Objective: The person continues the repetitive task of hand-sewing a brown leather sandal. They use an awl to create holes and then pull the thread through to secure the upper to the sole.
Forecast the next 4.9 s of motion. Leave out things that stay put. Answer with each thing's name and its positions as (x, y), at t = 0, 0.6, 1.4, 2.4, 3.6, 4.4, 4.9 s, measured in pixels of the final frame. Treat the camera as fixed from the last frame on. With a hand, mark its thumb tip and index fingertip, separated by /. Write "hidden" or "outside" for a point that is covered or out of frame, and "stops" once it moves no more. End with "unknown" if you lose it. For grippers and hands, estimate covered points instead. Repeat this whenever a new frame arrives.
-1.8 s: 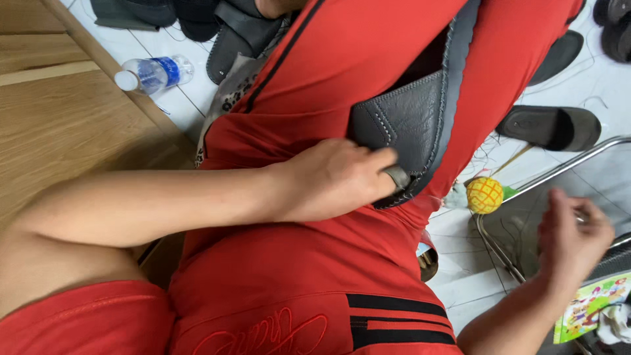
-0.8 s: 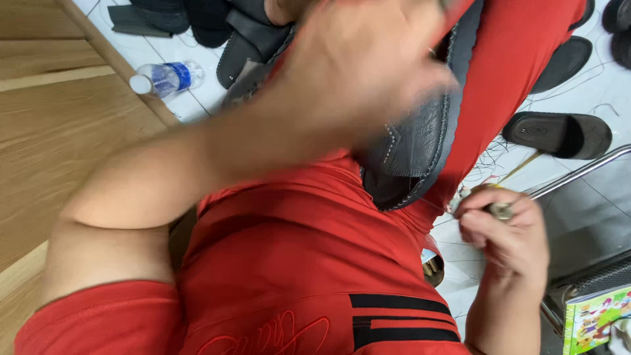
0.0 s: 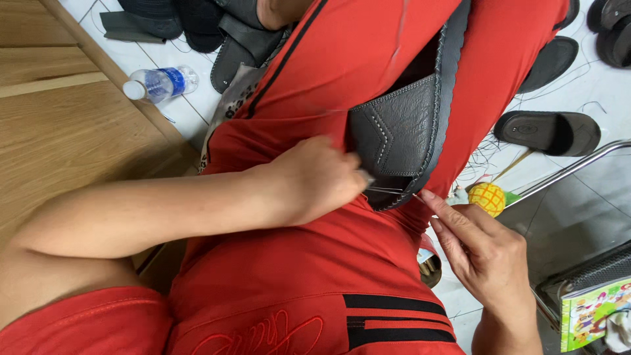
wooden-handled awl: (436, 209) (435, 205) (430, 199) (446, 204) (459, 208) (463, 214) (445, 209)
grey sewing thread: (385, 189) (288, 118) (289, 128) (390, 180) (389, 180) (391, 181) (395, 172)
left hand: (344, 184)/(342, 192) (396, 207)/(394, 176) (391, 185)/(370, 201) (352, 175)/(370, 169) (353, 170)/(344, 188) (371, 166)/(346, 170) (382, 170)/(356, 172)
right hand: (438, 226)/(430, 201) (444, 225)/(432, 195) (429, 214)/(432, 202) (457, 222)/(446, 197) (425, 199)/(420, 182) (419, 202)/(430, 203) (406, 189)/(410, 180)

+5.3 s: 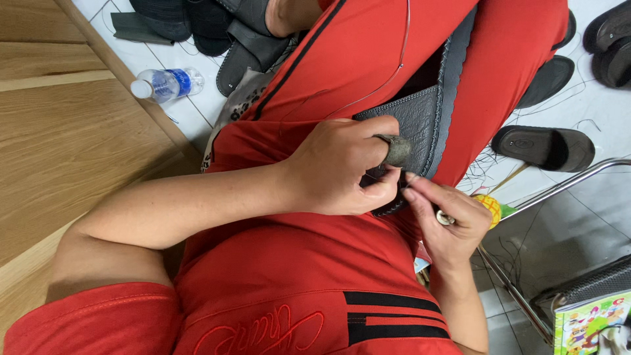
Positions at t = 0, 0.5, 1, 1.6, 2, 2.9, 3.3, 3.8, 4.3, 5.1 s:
wooden-handled awl: (445, 217) (542, 211) (460, 226) (469, 210) (471, 211) (447, 205) (432, 202) stops
grey sewing thread: (401, 177) (421, 201) (407, 202) (417, 200) (390, 146) (412, 99) (376, 175) (297, 126) stops
left hand: (393, 174)/(366, 174) (388, 185)/(369, 187) (359, 215)/(337, 222) (434, 76)/(394, 74) (393, 76)/(374, 76) (426, 189)/(405, 198) (327, 173)/(337, 127) (400, 219)/(460, 123) (400, 216)/(454, 130) (402, 217)/(453, 133)
right hand: (407, 196)/(413, 185) (560, 212)/(555, 229) (425, 246)/(431, 219) (437, 211)/(436, 211) (465, 227)/(463, 196) (452, 231)/(446, 200) (444, 225)/(434, 196) (459, 224)/(436, 193) (452, 224)/(435, 195) (452, 227)/(437, 194)

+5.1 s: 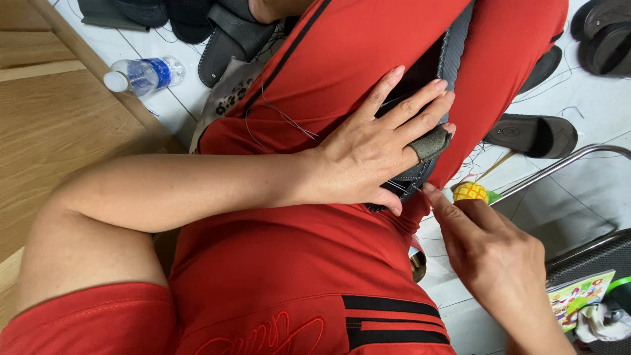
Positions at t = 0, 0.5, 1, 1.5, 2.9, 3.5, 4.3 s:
dark leather slide sandal: (422, 113) (421, 113) (418, 115) (410, 121) (413, 116) (410, 117) (408, 117)
grey sewing thread: (291, 122) (291, 122) (291, 122) (291, 122) (283, 149) (287, 149) (282, 150)
left hand: (398, 215)/(450, 130) (395, 214)/(453, 131) (390, 212)/(403, 158) (401, 224)/(398, 219) (382, 199)/(386, 181) (384, 194)/(391, 179) (389, 201)/(392, 187)
right hand: (448, 224)/(433, 191) (437, 213)/(430, 195) (428, 204)/(433, 196) (431, 210)/(432, 194) (443, 215)/(429, 191) (441, 214)/(428, 193) (434, 210)/(429, 188)

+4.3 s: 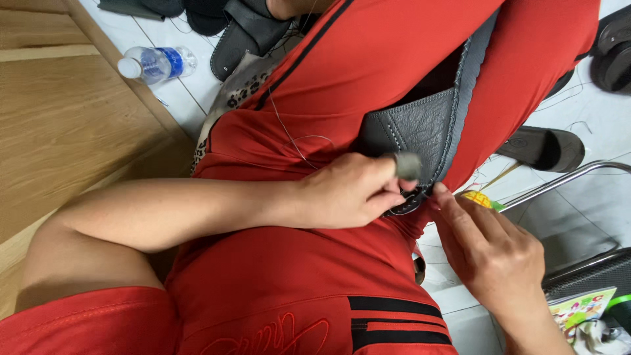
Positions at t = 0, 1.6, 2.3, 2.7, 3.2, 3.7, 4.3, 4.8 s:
dark leather slide sandal: (427, 120) (416, 122) (423, 130) (419, 116) (399, 130) (402, 123) (406, 122) (409, 131)
wooden-handled awl: (436, 199) hidden (519, 239) (433, 192) (372, 187) (373, 189) (379, 196) (391, 235)
grey sewing thread: (296, 146) (294, 141) (279, 137) stops
left hand: (400, 204)/(404, 190) (432, 245)/(456, 219) (385, 257)/(363, 191) (372, 222)/(357, 188) (335, 222)/(311, 205) (329, 215)/(314, 197) (335, 217)/(313, 205) (337, 225)/(324, 209)
right hand: (444, 215)/(441, 193) (534, 335)/(529, 333) (531, 254)/(492, 216) (430, 204)/(426, 168) (370, 208)/(366, 179) (383, 212)/(374, 178) (385, 218)/(376, 191) (393, 222)/(380, 221)

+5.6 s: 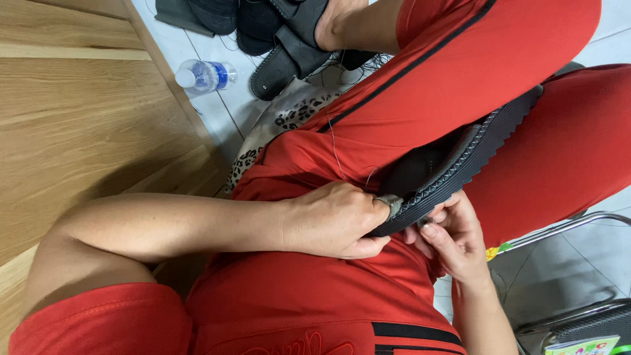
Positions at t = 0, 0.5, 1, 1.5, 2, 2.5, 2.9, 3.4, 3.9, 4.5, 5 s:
dark leather slide sandal: (458, 158) (458, 161) (455, 159) (455, 159) (461, 173) (461, 173) (462, 170) (465, 152) (460, 153) (448, 160) (397, 152)
wooden-handled awl: (426, 227) (427, 250) (433, 221) (435, 221) (451, 231) (447, 235) (441, 236) (454, 249) (473, 257) (492, 303) (456, 250)
grey sewing thread: (337, 156) (337, 156) (337, 156) (337, 156) (403, 204) (430, 216) (411, 210) (427, 210) (431, 216) (446, 211) hidden
left hand: (385, 242)/(372, 227) (384, 240)/(368, 225) (383, 241)/(366, 227) (383, 241)/(369, 227) (381, 214)/(370, 201) (431, 226)/(420, 229) (409, 221)/(405, 215) (412, 223)/(415, 184) (415, 227)/(426, 178) (402, 209)/(432, 156) (316, 150)/(317, 79)
right hand: (425, 229)/(430, 215) (436, 245)/(426, 233) (419, 223)/(434, 214) (421, 220)/(435, 211) (436, 239)/(472, 222) (428, 240)/(474, 216) (433, 244)/(453, 209) (452, 251)/(460, 209) (478, 261)/(467, 262) (500, 315)/(488, 276) (484, 236)/(490, 231)

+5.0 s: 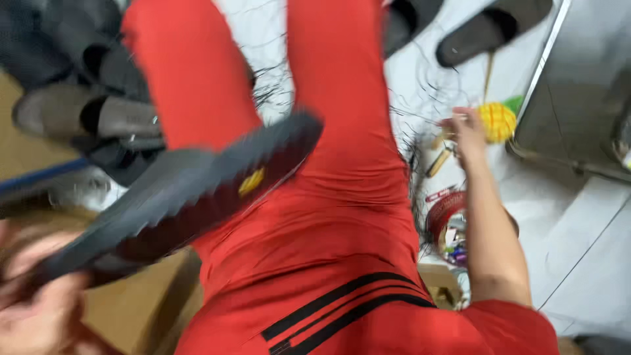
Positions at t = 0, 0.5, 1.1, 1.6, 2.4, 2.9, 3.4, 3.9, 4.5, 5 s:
dark leather slide sandal: (182, 202) (261, 137) (258, 122) (271, 120) (275, 110) (275, 110) (275, 110) (275, 110) (275, 110) (293, 115)
small dark thread snips: hidden hidden (449, 189) (432, 180) (237, 145) (212, 139) (216, 130) (220, 131) (334, 55) (351, 33)
grey sewing thread: hidden hidden hidden hidden (242, 109) (230, 117) (223, 119) (234, 124) hidden hidden
left hand: (94, 269)/(45, 242) (180, 55)/(175, 38) (212, 111)/(187, 103) (199, 105)/(197, 104) (199, 166)/(200, 156) (198, 165)/(202, 167) (185, 168)/(189, 170) (197, 173)/(197, 168) (153, 179)/(141, 168) (271, 72)/(258, 79)
right hand: (453, 125)/(455, 115) (449, 159)/(451, 162) (434, 186)/(448, 190) (425, 180)/(433, 180) (255, 144)/(235, 132) (229, 142)/(205, 130) (231, 130)/(203, 122) (225, 141)/(207, 124) (343, 21)/(334, 23) (335, 36)/(319, 45)

